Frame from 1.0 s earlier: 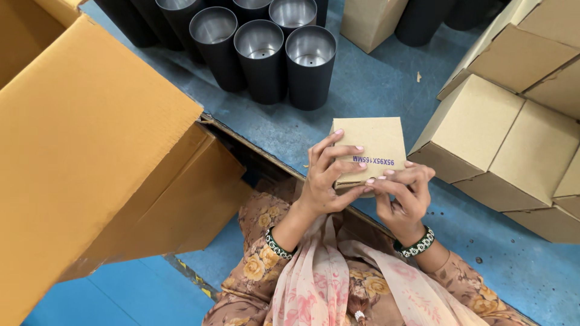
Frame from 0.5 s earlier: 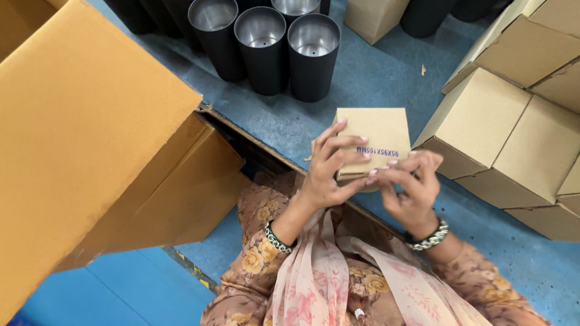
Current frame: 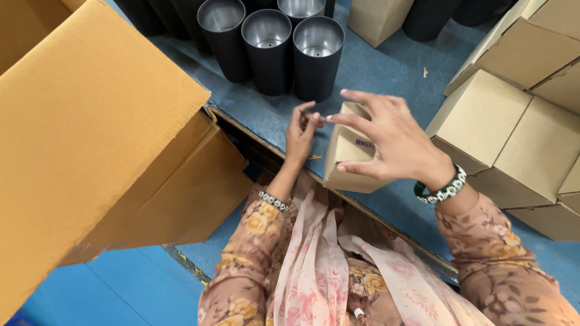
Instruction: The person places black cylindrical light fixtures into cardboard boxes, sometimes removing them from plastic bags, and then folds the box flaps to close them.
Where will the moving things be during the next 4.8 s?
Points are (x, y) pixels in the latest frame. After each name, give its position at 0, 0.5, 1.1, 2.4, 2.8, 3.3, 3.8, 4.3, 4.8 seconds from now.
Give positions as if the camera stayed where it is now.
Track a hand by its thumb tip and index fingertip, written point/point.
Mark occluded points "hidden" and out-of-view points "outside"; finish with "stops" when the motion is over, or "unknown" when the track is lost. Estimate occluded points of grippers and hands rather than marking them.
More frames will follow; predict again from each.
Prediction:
small cardboard box with purple size print: (360, 149) (365, 147) outside outside outside stops
small plain cardboard box with tuck tab: (378, 18) (378, 18) (378, 18) (378, 18) (378, 18) (378, 18) outside (379, 66) (375, 76)
left hand: (316, 113)/(314, 103) (325, 127)/(323, 120) (331, 129)/(328, 123) (335, 128)/(332, 124) (333, 128)/(331, 124) (335, 127)/(332, 125) (334, 125)/(330, 125) (333, 123)/(328, 118) (330, 126)/(322, 115)
right hand: (337, 174)/(332, 120) (342, 180)/(331, 126) (540, 147)/outside (542, 142)/(569, 135) (422, 75)/(443, 58) outside outside (342, 133)/(378, 105) (381, 92)/(434, 60)

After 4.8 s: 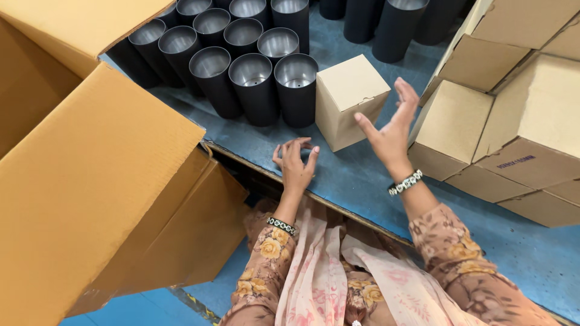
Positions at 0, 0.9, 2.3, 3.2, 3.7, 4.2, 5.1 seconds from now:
small plain cardboard box with tuck tab: (350, 101) (337, 125) (338, 124) (358, 162) (357, 164) (356, 166) (346, 165)
left hand: (317, 150)/(309, 140) (321, 156)/(302, 138) (346, 169)/(297, 134) (370, 207)/(352, 169) (365, 209)/(340, 181) (334, 187)/(328, 166) (330, 184)/(335, 181)
right hand: (358, 115)/(398, 84) (485, 325)/(399, 314) (377, 302)/(375, 281) (346, 185)/(346, 152) (346, 181)/(346, 154) (348, 177)/(346, 148) (344, 173)/(349, 123)

